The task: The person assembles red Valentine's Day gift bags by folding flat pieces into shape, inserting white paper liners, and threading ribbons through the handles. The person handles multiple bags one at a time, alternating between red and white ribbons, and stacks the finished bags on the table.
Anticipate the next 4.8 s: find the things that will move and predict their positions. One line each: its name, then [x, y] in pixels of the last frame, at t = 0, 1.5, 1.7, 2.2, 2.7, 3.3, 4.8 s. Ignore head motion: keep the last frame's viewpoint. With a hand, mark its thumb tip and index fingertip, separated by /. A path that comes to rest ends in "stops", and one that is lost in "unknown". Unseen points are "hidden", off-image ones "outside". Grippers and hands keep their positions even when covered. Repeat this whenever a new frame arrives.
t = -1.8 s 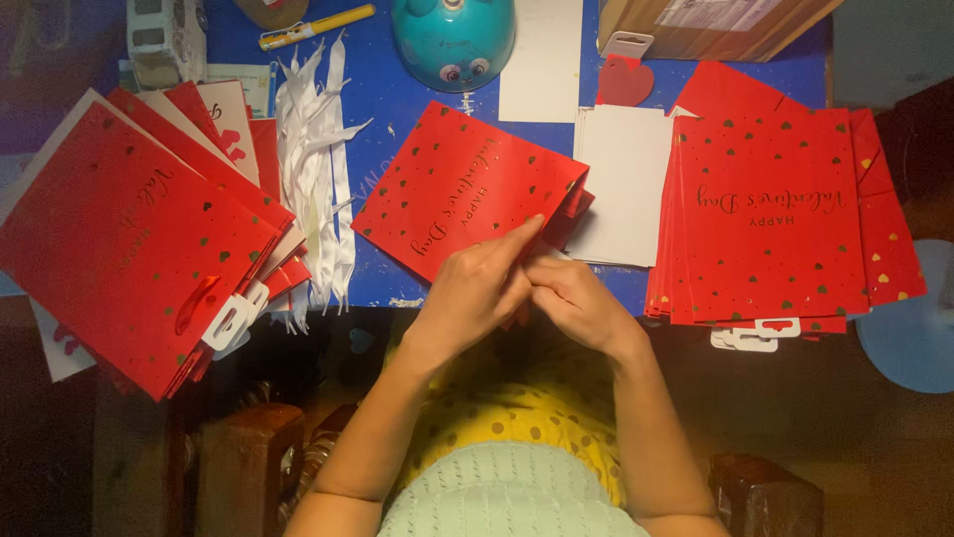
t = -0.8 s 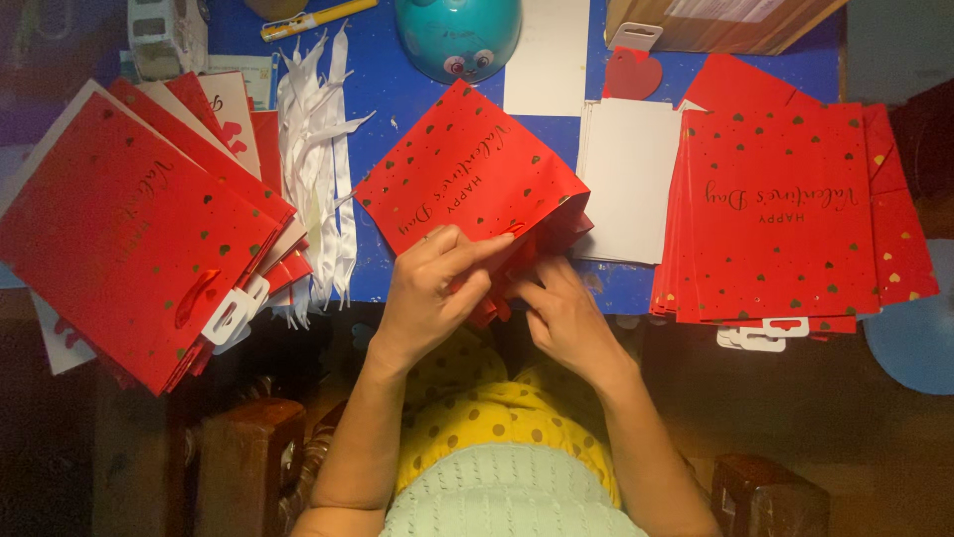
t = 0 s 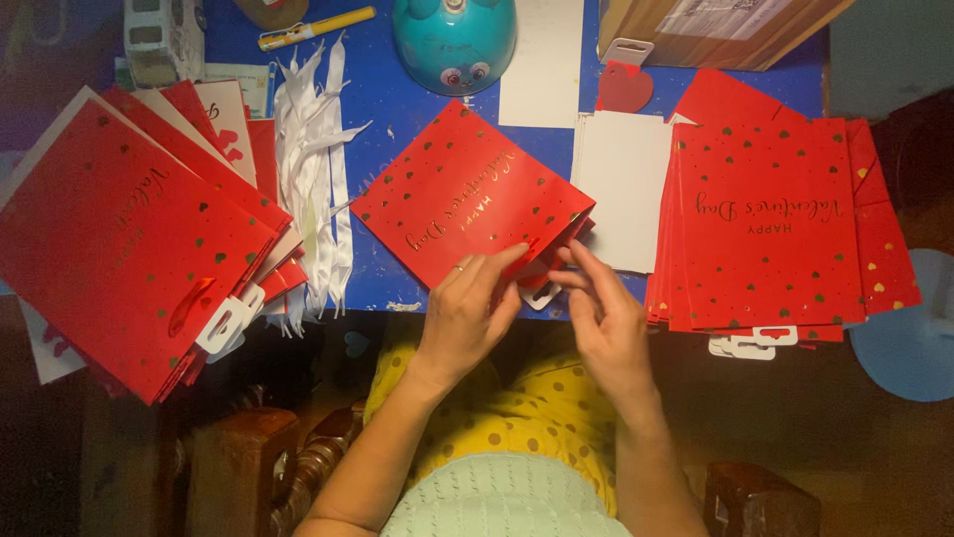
red Valentine's gift bag with red handles: [471, 198] [480, 197] [477, 165] [155, 182] [128, 256] stops
red Valentine's gift bag: [769, 224] [769, 224] [769, 224] [769, 224] [769, 224] [769, 224] [798, 223]
left hand: [511, 285]/[519, 245] [530, 352]/[525, 291] [524, 332]/[521, 290] [344, 269]/[323, 242] [354, 275]/[344, 256] [625, 293]/[642, 269] [717, 300]/[726, 292]
right hand: [578, 297]/[575, 252] [605, 236]/[601, 220] [613, 229]/[610, 209] [347, 194]/[334, 172] [352, 237]/[341, 197] [654, 273]/[648, 250] [748, 318]/[741, 309]

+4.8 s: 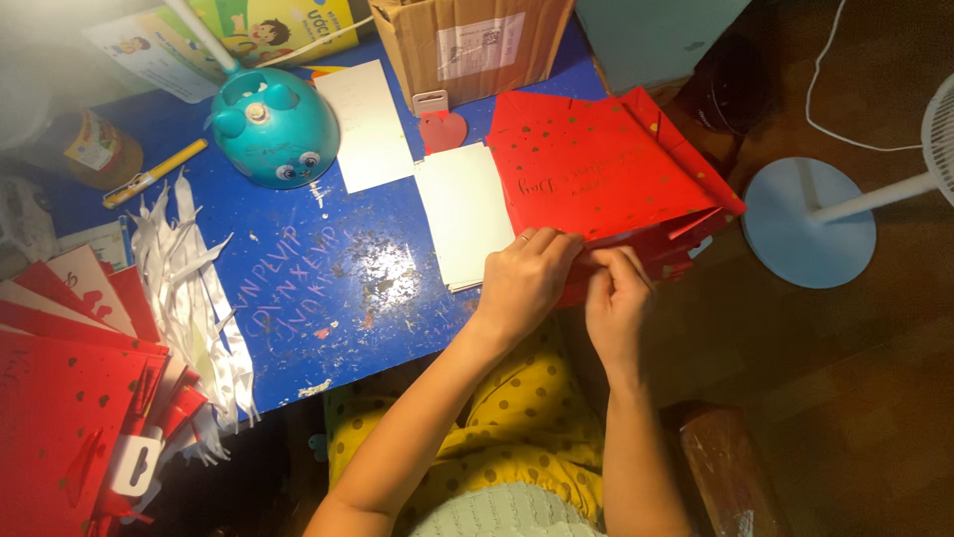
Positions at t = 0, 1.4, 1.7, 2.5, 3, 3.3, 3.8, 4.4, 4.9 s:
red Valentine's gift bag: [604, 172] [368, 209] [383, 205] [309, 219] [291, 211] [266, 196] [257, 187] stops
left hand: [567, 256]/[570, 247] [359, 283]/[343, 244] [381, 258]/[370, 247] [184, 190]/[145, 152] [385, 324]/[387, 318] [387, 282]/[385, 267] [423, 259]/[423, 228] [442, 296]/[430, 242] [450, 253]/[432, 214]
right hand: [605, 261]/[596, 257] [377, 284]/[376, 271] [389, 256]/[388, 247] [325, 294]/[305, 262] [350, 239]/[351, 193] [359, 199]/[352, 143] [470, 246]/[465, 213] [484, 253]/[475, 219] [479, 252]/[470, 222]

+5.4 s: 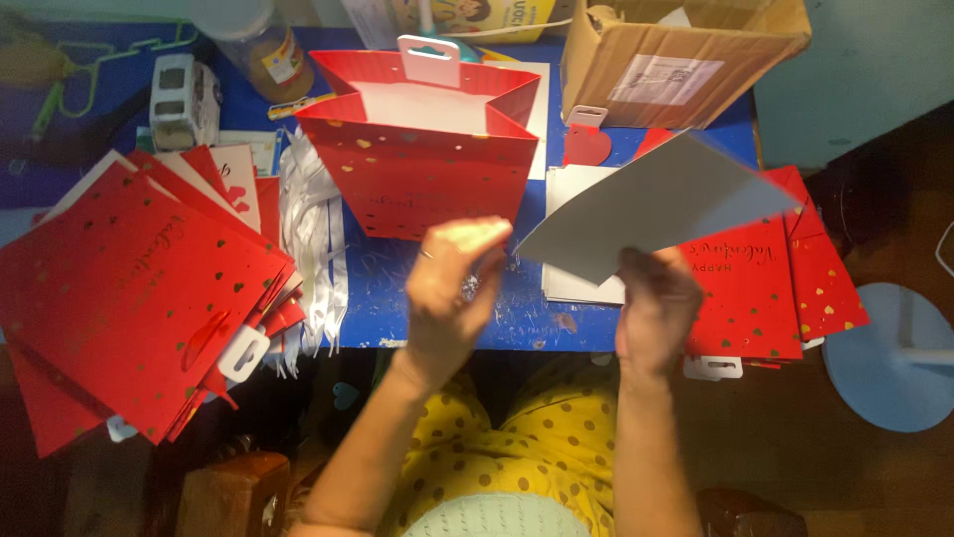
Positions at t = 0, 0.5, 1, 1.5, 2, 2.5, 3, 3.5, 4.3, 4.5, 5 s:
red Valentine's gift bag: [425, 152] [441, 164] [466, 176] [517, 225] [518, 224] [503, 253] [435, 209] [497, 207] [496, 215] [471, 252] [470, 253]
white paper liner: [648, 204] [353, 72] [437, 186] [515, 256] [516, 257] [489, 303] [413, 224] hidden hidden hidden hidden
left hand: [496, 256]/[503, 223] [415, 179]/[407, 146] [394, 237]/[384, 240] [448, 328]/[440, 334] [452, 326]/[443, 333] [445, 340]/[444, 334] [413, 285]/[403, 259] [430, 241]/[360, 156] [419, 214]/[398, 170] [363, 212]/[357, 194] [357, 212]/[345, 198]
right hand: [626, 255]/[629, 255] [479, 90]/[466, 77] [535, 171]/[531, 168] [528, 187]/[524, 178] [501, 185]/[502, 179] [453, 235]/[455, 227] [454, 212]/[454, 165] [551, 236]/[618, 147] [531, 288]/[533, 275] [548, 292]/[544, 316] [519, 307]/[515, 321]

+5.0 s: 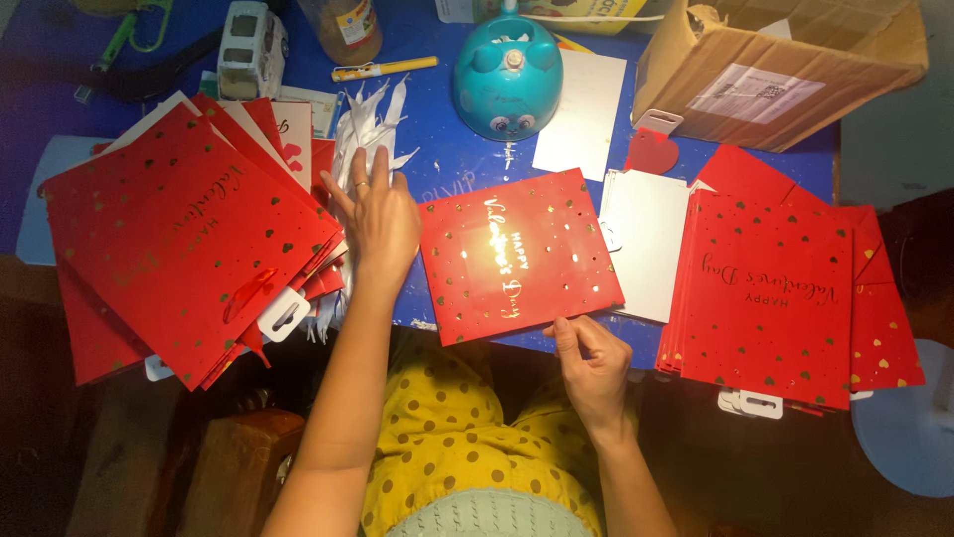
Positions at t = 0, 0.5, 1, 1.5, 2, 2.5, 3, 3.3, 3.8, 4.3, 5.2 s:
red Valentine's gift bag: [519, 255] [517, 256] [517, 256] [509, 264] [499, 266] [501, 270] [506, 273] [513, 276] [515, 275] [517, 276] [507, 276]
white ribbon: [365, 194] [472, 304] [574, 311] [734, 414] [691, 359] [685, 354] [677, 358] [676, 359] [529, 267] [551, 298] [558, 313]
left hand: [405, 193]/[396, 177] [541, 302]/[553, 271] [568, 337]/[585, 314] [619, 280]/[591, 233] [566, 296]/[554, 263] [564, 305]/[557, 274] [558, 310]/[555, 309] [556, 301]/[554, 306] [477, 235]/[480, 236] [551, 223]/[550, 222] [572, 261]/[571, 256]
right hand: [559, 318]/[551, 330] [585, 286]/[570, 268] [672, 295]/[669, 292] [858, 397]/[865, 369] [601, 286]/[600, 282] [580, 299]/[584, 294] [581, 319]/[578, 311] [581, 307]/[586, 287] [568, 309]/[570, 296] [599, 295]/[600, 272] [589, 272]/[583, 259]

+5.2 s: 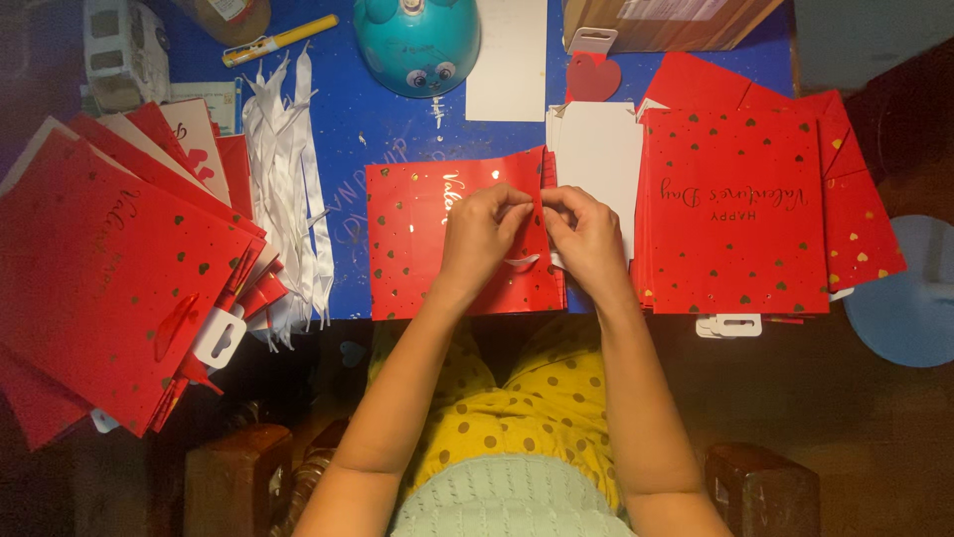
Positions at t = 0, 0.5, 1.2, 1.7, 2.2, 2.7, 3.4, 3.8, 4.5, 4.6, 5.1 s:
red Valentine's gift bag: [462, 234] [465, 232] [466, 233] [463, 235] [446, 228] [448, 227] [483, 189] [458, 196] stops
white ribbon: [522, 261] [505, 220] [546, 228] [531, 226] [525, 230] [519, 234] hidden hidden hidden hidden hidden
white ribbon: hidden hidden hidden hidden hidden hidden hidden [301, 200] [403, 246] [406, 250] [547, 260]
white ribbon: hidden hidden hidden hidden hidden hidden hidden [292, 185] [455, 196] [456, 188] [493, 218]
left hand: [526, 204]/[524, 199] [491, 175]/[511, 169] [526, 220]/[532, 202] [527, 245]/[518, 205] [503, 273]/[513, 210] [530, 275]/[531, 230] [407, 256]/[403, 244] [336, 217]/[336, 198] [530, 247]/[534, 231] [529, 248]/[525, 227] [501, 264]/[507, 244]
right hand: [546, 212]/[539, 199] [558, 202]/[551, 197] [626, 174]/[621, 169] [579, 236]/[553, 256] [527, 229]/[511, 253] [541, 208]/[542, 228] [595, 270]/[566, 249] [569, 271]/[544, 258] [537, 256]/[529, 229] [531, 253]/[524, 243] [655, 239]/[648, 234]

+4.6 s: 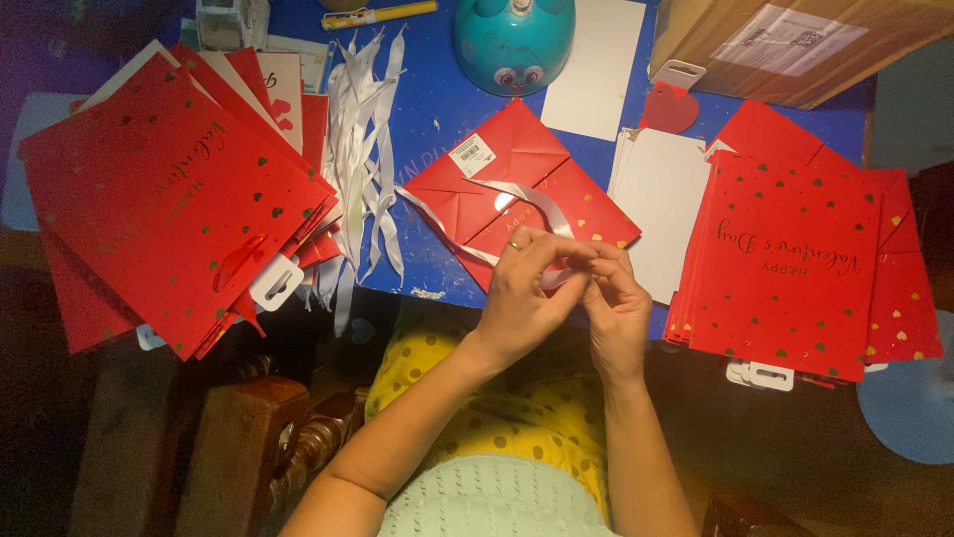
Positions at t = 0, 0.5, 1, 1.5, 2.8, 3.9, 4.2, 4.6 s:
red Valentine's gift bag: [519, 201] [519, 201] [519, 201] [519, 201] [553, 229] stops
white ribbon: [462, 248] [593, 286] [747, 379] [648, 363] [524, 350] [539, 248] [543, 250] [560, 268]
white ribbon: [537, 200] [554, 235] [556, 240] [478, 201] stops
left hand: [584, 271]/[586, 250] [545, 279]/[555, 262] [548, 303]/[534, 281] [546, 310]/[535, 263] [557, 289]/[567, 284] [473, 199]/[481, 199] [479, 200]/[488, 200] [564, 201]/[565, 200]
right hand: [580, 275]/[575, 264] [705, 287]/[700, 281] [921, 398]/[911, 382] [726, 306]/[718, 297] [588, 296]/[595, 292] [590, 298]/[606, 278] [591, 300]/[650, 257] [592, 306]/[590, 277]

